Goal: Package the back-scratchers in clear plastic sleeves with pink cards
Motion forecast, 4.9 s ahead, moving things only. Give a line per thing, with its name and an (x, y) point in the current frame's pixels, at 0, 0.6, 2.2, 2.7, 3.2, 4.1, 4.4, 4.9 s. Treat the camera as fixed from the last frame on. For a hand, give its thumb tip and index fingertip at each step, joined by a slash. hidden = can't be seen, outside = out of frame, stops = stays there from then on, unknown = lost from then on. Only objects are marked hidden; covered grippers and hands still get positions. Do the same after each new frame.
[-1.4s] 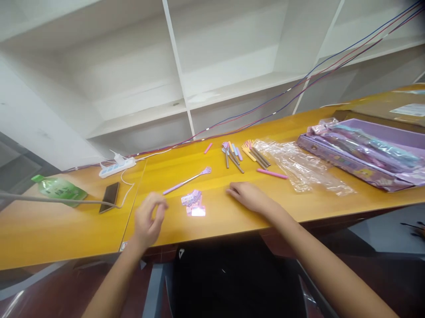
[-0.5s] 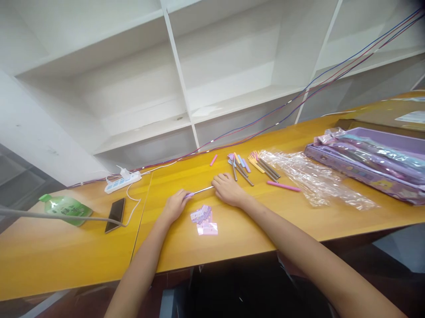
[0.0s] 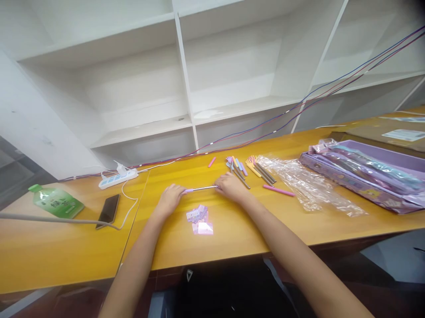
purple telescopic back-scratcher: (199, 189) (205, 194) (211, 192) (225, 195) (226, 190) (200, 195) (202, 197) (216, 191)
left hand: (186, 192)/(186, 193) (193, 198)/(192, 197) (150, 198)/(143, 206) (155, 207)/(148, 210) (171, 199)/(165, 202) (197, 197)/(193, 199) (195, 199)/(195, 202) (145, 197)/(147, 200)
right hand: (216, 186)/(219, 190) (220, 191)/(221, 195) (275, 181)/(280, 185) (295, 181)/(301, 187) unknown

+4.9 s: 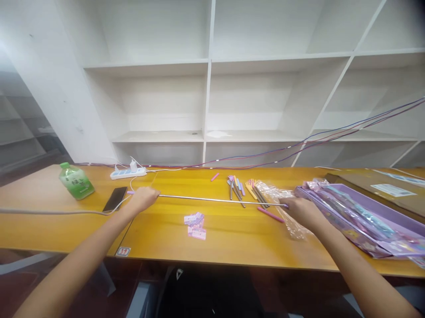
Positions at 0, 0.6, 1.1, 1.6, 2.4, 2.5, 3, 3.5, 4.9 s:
purple telescopic back-scratcher: (216, 201) (216, 203) (209, 202) (207, 202) (205, 200) (215, 209) (218, 208) (213, 198) (207, 196)
left hand: (153, 193)/(153, 196) (162, 196)/(158, 200) (202, 202)/(201, 204) (198, 202)/(198, 206) (169, 198)/(169, 202) (154, 199)/(154, 203) (154, 199)/(153, 204) (162, 196)/(163, 200) (201, 199)/(197, 198)
right hand: (282, 204)/(286, 210) (289, 211)/(291, 217) (238, 208)/(239, 203) (215, 203)/(217, 204) (259, 207)/(259, 213) (285, 213)/(287, 219) (298, 217)/(304, 224) unknown

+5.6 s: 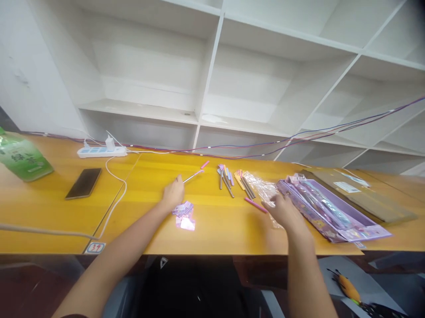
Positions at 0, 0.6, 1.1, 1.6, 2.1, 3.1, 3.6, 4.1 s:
purple telescopic back-scratcher: (190, 178) (189, 180) (194, 172) (183, 172) (180, 174) (190, 175) (194, 180) (195, 179)
clear plastic sleeve: (269, 196) (276, 200) (269, 173) (198, 174) (172, 181) (146, 185) (148, 181) (150, 178)
left hand: (181, 184)/(180, 180) (180, 185)/(180, 179) (190, 182)/(194, 184) (184, 174)/(187, 179) (181, 175)/(186, 179) (167, 171)/(165, 173) unknown
right hand: (261, 201)/(268, 200) (292, 206)/(292, 204) (255, 183)/(259, 172) (192, 196)/(193, 190) (189, 195)/(191, 190) (203, 183)/(203, 190) (205, 184)/(207, 191) (209, 184)/(210, 190)

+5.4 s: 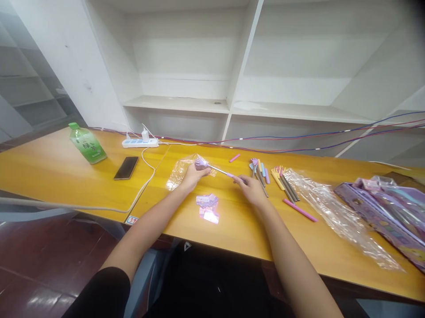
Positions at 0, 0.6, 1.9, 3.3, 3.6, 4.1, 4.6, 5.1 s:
purple telescopic back-scratcher: (222, 171) (209, 174) (197, 168) (205, 167) (207, 170) (209, 168) (221, 165) (223, 164)
clear plastic sleeve: (182, 170) (191, 165) (189, 164) (202, 162) (205, 166) (208, 165) (221, 157) (224, 156)
left hand: (212, 169)/(207, 166) (222, 183)/(220, 178) (219, 182)/(218, 178) (220, 172)/(219, 178) (220, 174)/(215, 174) (221, 176)/(217, 174) (226, 185)/(224, 178) (226, 193)/(229, 178)
right hand: (233, 177)/(234, 184) (223, 182)/(225, 174) (229, 183)/(225, 176) (219, 187)/(219, 185) (220, 187)/(222, 187) (218, 189)/(220, 189) (217, 189)/(225, 182) (220, 185)/(226, 180)

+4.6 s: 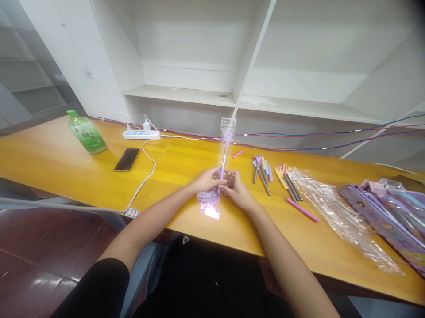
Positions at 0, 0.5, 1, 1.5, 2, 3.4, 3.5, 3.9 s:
purple telescopic back-scratcher: (224, 161) (227, 160) (228, 166) (226, 165) (233, 178) (206, 189) (206, 189) (202, 191)
clear plastic sleeve: (225, 152) (228, 151) (230, 160) (230, 159) (236, 175) (203, 191) stops
left hand: (229, 182)/(227, 174) (228, 190)/(232, 174) (226, 177)/(225, 176) (218, 172)/(223, 173) (223, 175)/(224, 181) stops
right hand: (219, 185)/(227, 178) (222, 181)/(229, 176) (226, 179)/(227, 179) (233, 172)/(232, 173) (244, 167)/(248, 172) (222, 178)/(223, 178) (223, 177)/(223, 180) (227, 177)/(227, 181)

